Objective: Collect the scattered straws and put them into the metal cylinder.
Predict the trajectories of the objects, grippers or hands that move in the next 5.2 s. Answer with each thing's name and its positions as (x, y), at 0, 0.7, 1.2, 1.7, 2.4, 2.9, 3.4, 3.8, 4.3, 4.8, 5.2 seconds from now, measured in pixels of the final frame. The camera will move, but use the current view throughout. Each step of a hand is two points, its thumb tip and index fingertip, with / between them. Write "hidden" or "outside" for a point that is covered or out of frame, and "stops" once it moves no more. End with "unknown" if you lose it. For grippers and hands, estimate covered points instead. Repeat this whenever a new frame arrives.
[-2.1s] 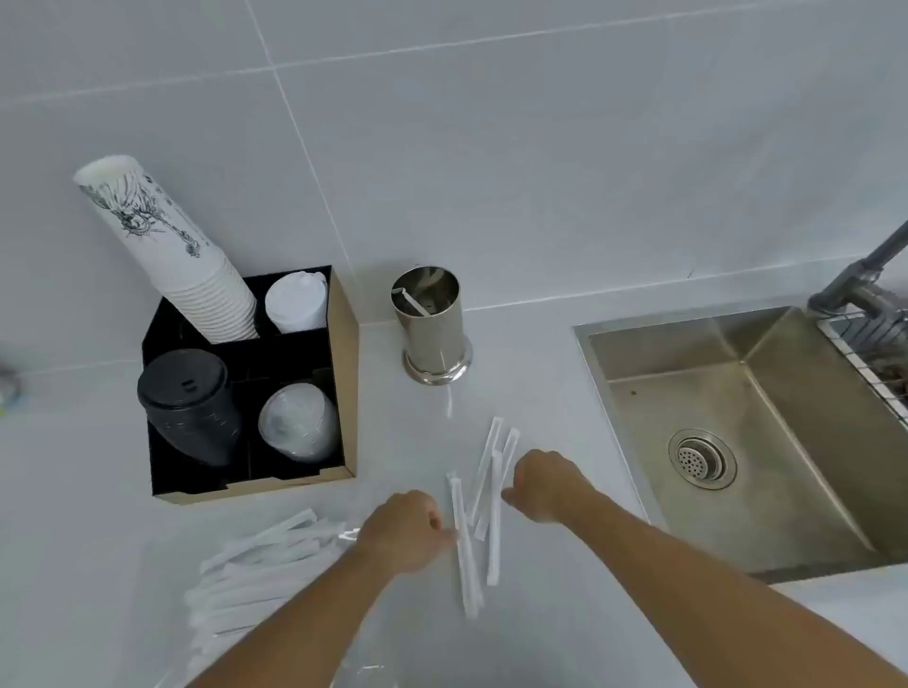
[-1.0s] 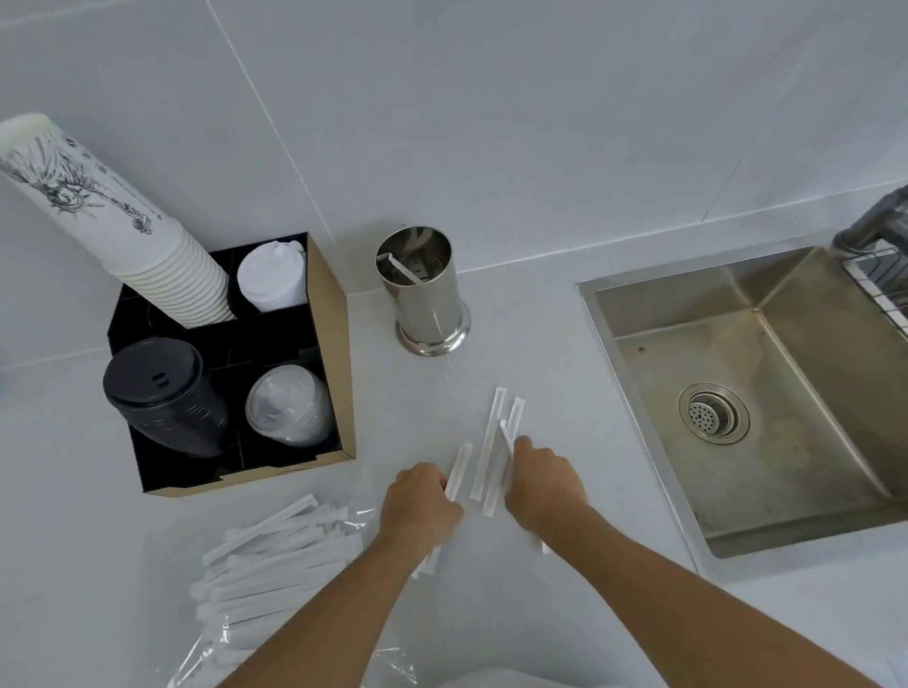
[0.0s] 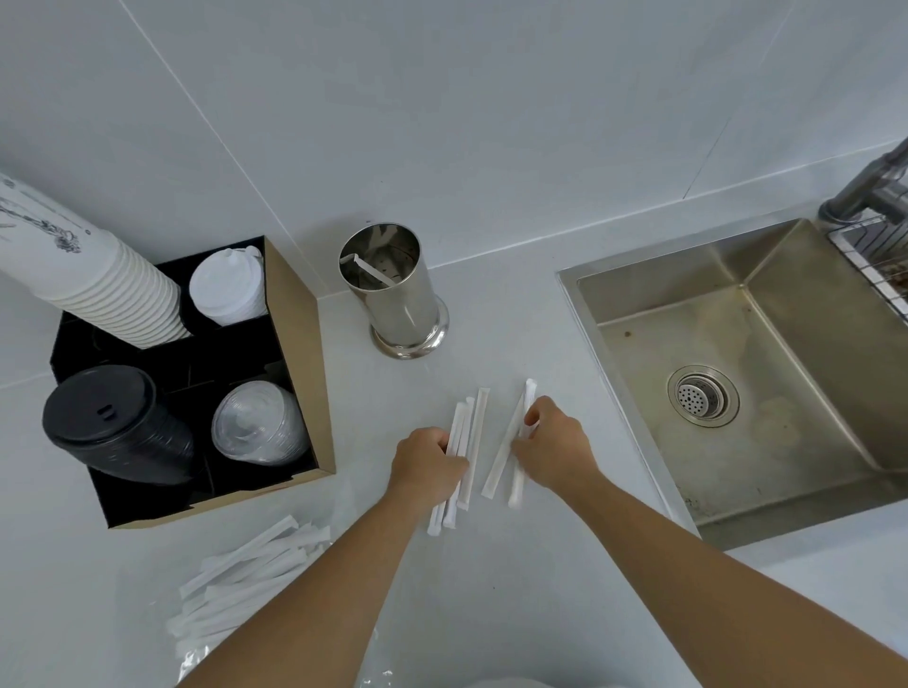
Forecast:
three paper-wrapped straws: (457, 464) (474, 452) (476, 442) (475, 445) (416, 405) (328, 246) (333, 206) (331, 229) (334, 253) (311, 254) (326, 264)
two paper-wrapped straws: (516, 443) (520, 418) (552, 437) (554, 437) (504, 338) (430, 185) (391, 198) (376, 221) (371, 251) (360, 256) (361, 274)
left hand: (458, 460)/(459, 457) (471, 457)/(470, 449) (464, 460)/(463, 448) (462, 464)/(462, 457) (420, 398)/(421, 410) (331, 237)/(338, 245) (335, 204)/(338, 214) (338, 238)/(342, 240) (354, 270)/(347, 256) (337, 255)/(339, 249) (340, 270)/(334, 252)
right hand: (520, 435)/(527, 427) (534, 433)/(531, 405) (549, 437)/(545, 430) (554, 435)/(543, 422) (497, 347)/(492, 338) (422, 199)/(415, 191) (391, 197)/(375, 202) (379, 220)/(370, 230) (364, 271)/(378, 272) (349, 273)/(372, 267) (364, 273)/(372, 286)

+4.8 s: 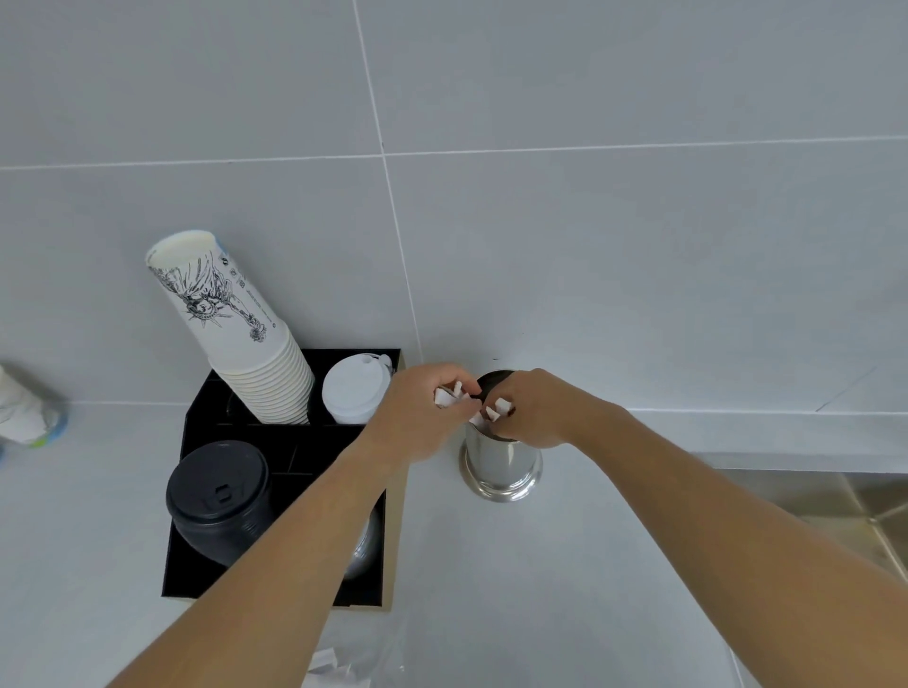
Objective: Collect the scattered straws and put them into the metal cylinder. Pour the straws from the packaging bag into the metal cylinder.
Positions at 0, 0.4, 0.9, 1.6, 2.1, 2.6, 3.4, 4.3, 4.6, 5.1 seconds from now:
clear plastic packaging bag: (355, 661) (355, 661) (355, 661) (355, 661) (355, 661) outside outside outside outside outside
large bundle of paper-wrapped straws: (331, 671) (331, 671) (331, 671) (331, 671) (331, 671) outside outside outside outside outside
left hand: (476, 402)/(480, 398) (475, 417)/(476, 402) (436, 430)/(443, 425) outside outside outside outside outside/(427, 670) outside/(450, 677) (445, 650)/(467, 617)
right hand: (478, 419)/(506, 425) (492, 422)/(493, 433) (525, 411)/(518, 420) (480, 600)/(461, 600) outside outside outside outside outside outside

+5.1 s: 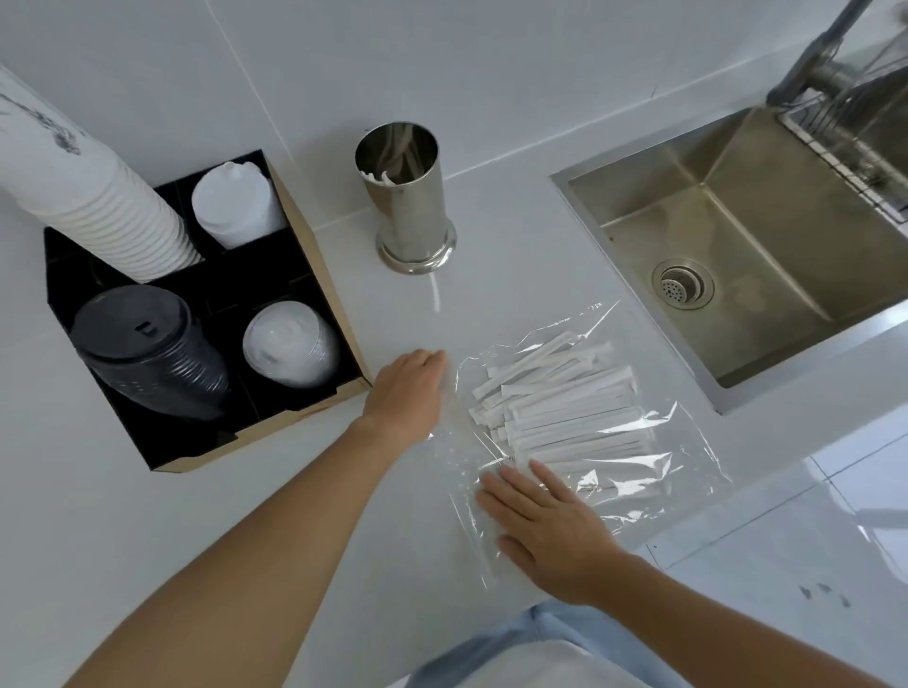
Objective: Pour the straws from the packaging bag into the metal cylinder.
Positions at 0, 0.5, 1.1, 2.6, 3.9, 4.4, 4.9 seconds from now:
clear plastic packaging bag: (570, 433) (565, 431) (561, 437) (549, 440) (549, 444) (559, 442) (560, 441)
left hand: (431, 384)/(438, 359) (422, 355)/(430, 365) (400, 382)/(409, 386) (410, 417)/(400, 412) (470, 538)/(447, 527) (521, 574)/(499, 552) (570, 540)/(579, 546)
right hand: (502, 537)/(482, 493) (500, 535)/(482, 490) (501, 535)/(482, 490) (518, 530)/(502, 489) (556, 373)/(531, 350) (527, 339)/(522, 342) (536, 331)/(552, 338)

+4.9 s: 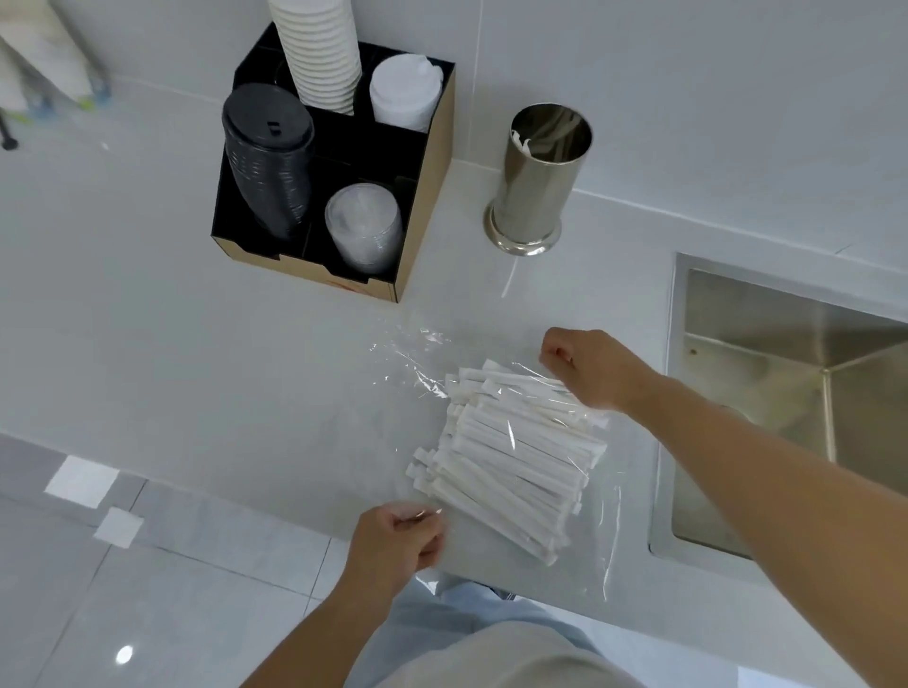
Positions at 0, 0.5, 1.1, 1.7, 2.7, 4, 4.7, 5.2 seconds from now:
clear plastic packaging bag: (499, 454) (512, 400) (463, 207) outside (822, 46) (887, 76) (733, 31) (696, 10)
large bundle of paper-wrapped straws: (511, 457) (521, 422) (522, 276) (599, 162) (703, 226) (750, 192) (678, 176) (654, 162)
left hand: (441, 526)/(443, 536) (453, 468)/(458, 473) (451, 315)/(462, 296) (507, 99)/(571, 100) (682, 140)/(655, 137) (663, 91)/(754, 88) (609, 98)/(682, 94) (604, 119)/(668, 110)
right hand: (550, 353)/(558, 369) (583, 319)/(596, 333) (697, 68)/(720, 115) outside outside outside outside outside

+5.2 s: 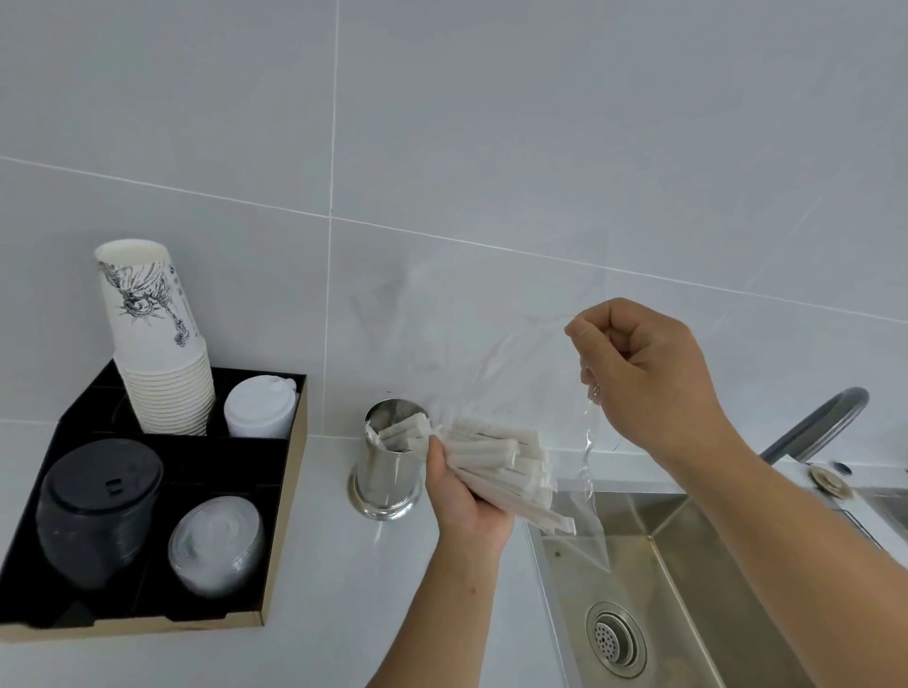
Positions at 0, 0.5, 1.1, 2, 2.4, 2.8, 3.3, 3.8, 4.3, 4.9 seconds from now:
clear plastic packaging bag: (482, 390) (474, 375) (456, 351) (442, 330) (442, 315) (410, 314) (432, 299) (440, 293) (439, 317) (473, 269)
large bundle of paper-wrapped straws: (485, 468) (476, 448) (467, 429) (420, 418) (416, 414) (401, 413) (397, 412) (399, 415) stops
left hand: (440, 433)/(481, 418) (439, 420)/(479, 409) (441, 416)/(474, 400) (427, 406)/(438, 393) (423, 406)/(445, 399) (402, 414)/(430, 404) (425, 420)/(448, 414) (446, 409)/(452, 405) (436, 418)/(440, 411) (430, 430)/(452, 420)
right hand: (576, 320)/(569, 344) (547, 284)/(540, 307) (515, 263)/(510, 285) (489, 282)/(494, 262) (519, 260)/(510, 279) (461, 254)/(461, 273) (485, 226)/(477, 247) (502, 244)/(493, 263) (492, 267)/(484, 286) (538, 215)/(530, 235)

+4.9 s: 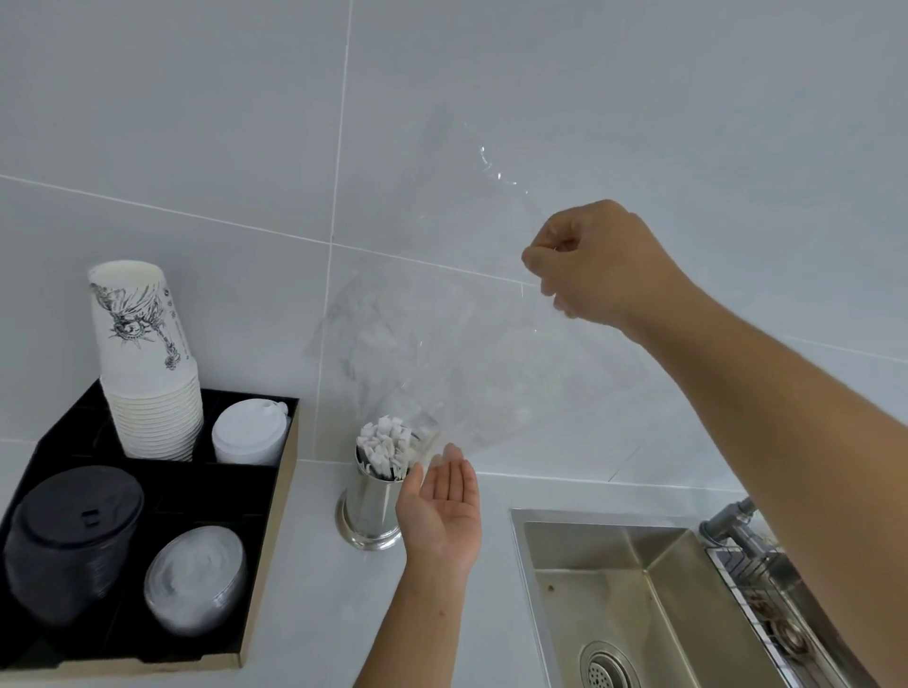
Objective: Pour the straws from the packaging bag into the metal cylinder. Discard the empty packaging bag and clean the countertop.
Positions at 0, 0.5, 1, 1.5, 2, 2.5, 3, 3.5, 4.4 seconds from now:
clear plastic packaging bag: (475, 305) (518, 301) (679, 369) (680, 593) outside outside outside outside outside
left hand: (425, 463)/(447, 453) (440, 458)/(455, 456) (469, 504)/(477, 499) (450, 611)/(456, 612) outside outside outside outside outside
right hand: (543, 254)/(533, 273) (613, 244)/(601, 268) (827, 347)/(810, 372) (899, 544)/(874, 551) outside outside outside outside outside

